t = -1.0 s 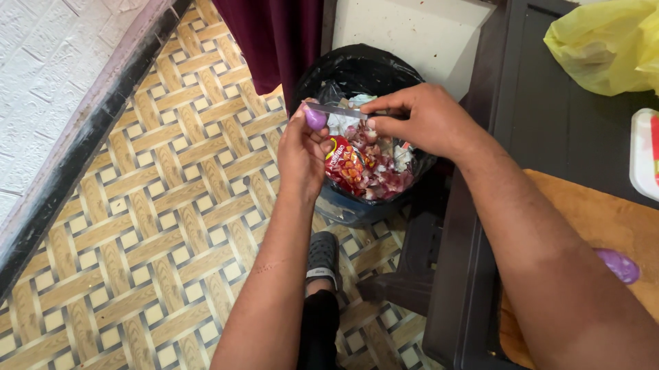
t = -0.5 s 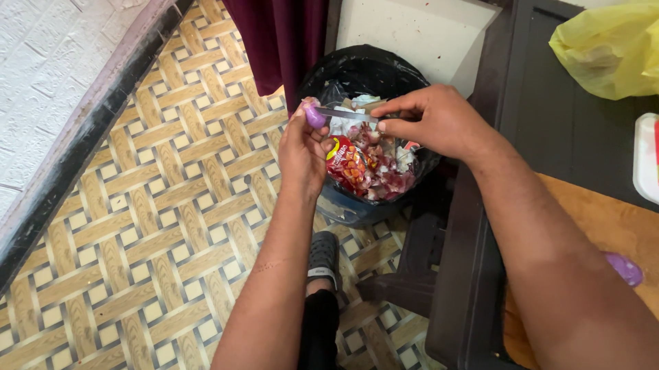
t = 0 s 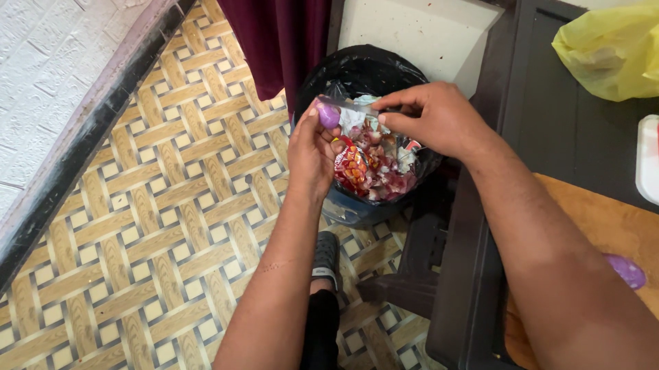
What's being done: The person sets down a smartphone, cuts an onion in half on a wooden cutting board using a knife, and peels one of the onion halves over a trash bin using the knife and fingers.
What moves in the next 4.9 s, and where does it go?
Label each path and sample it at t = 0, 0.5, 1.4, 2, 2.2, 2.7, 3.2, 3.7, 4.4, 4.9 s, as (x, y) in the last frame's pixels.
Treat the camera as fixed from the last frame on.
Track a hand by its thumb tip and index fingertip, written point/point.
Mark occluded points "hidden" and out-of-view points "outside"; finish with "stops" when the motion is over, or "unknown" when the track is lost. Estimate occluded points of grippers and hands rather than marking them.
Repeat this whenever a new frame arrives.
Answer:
purple onion half: (328, 114) (357, 107) (357, 110) (355, 112) (357, 111) (357, 110) (359, 109) (338, 108) (306, 109) (321, 110)
black-handled knife: (373, 111) (381, 86) (388, 77) (392, 73) (403, 55) (369, 85) (363, 92) (359, 102) (362, 115) (362, 107)
left hand: (313, 113)/(324, 97) (361, 123)/(350, 92) (360, 124)/(348, 94) (358, 120)/(345, 93) (362, 122)/(348, 94) (364, 124)/(352, 93) (369, 123)/(353, 93) (340, 113)/(325, 94) (305, 111)/(294, 99) (317, 113)/(309, 98)
right hand: (383, 119)/(377, 103) (379, 108)/(382, 114) (392, 105)/(393, 106) (401, 99)/(401, 94) (407, 84)/(401, 74) (373, 116)/(378, 109) (378, 115)/(379, 110) (371, 116)/(366, 97) (377, 126)/(370, 109) (370, 117)/(367, 101)

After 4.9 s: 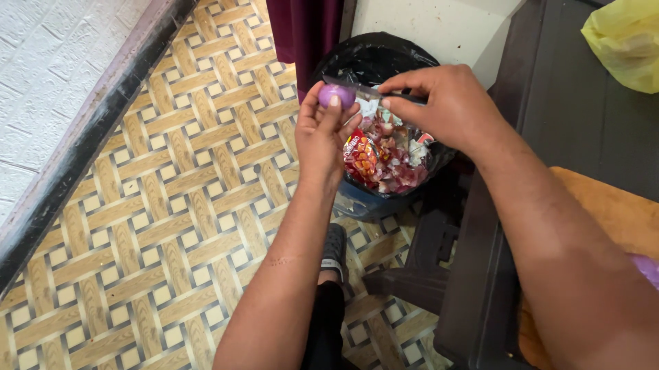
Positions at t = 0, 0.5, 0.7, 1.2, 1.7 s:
purple onion half: (337, 97) (368, 101) (374, 101) (372, 102) (368, 96)
black-handled knife: (380, 95) (380, 71) (380, 78) (371, 80) (422, 46)
left hand: (332, 100)/(324, 85) (375, 114)/(362, 79) (379, 115)/(368, 78) (377, 109)/(367, 79) (373, 107)/(357, 73)
right hand: (389, 105)/(386, 88) (388, 105)/(389, 84) (393, 106)/(392, 85) (386, 104)/(391, 90) (428, 77)/(424, 70)

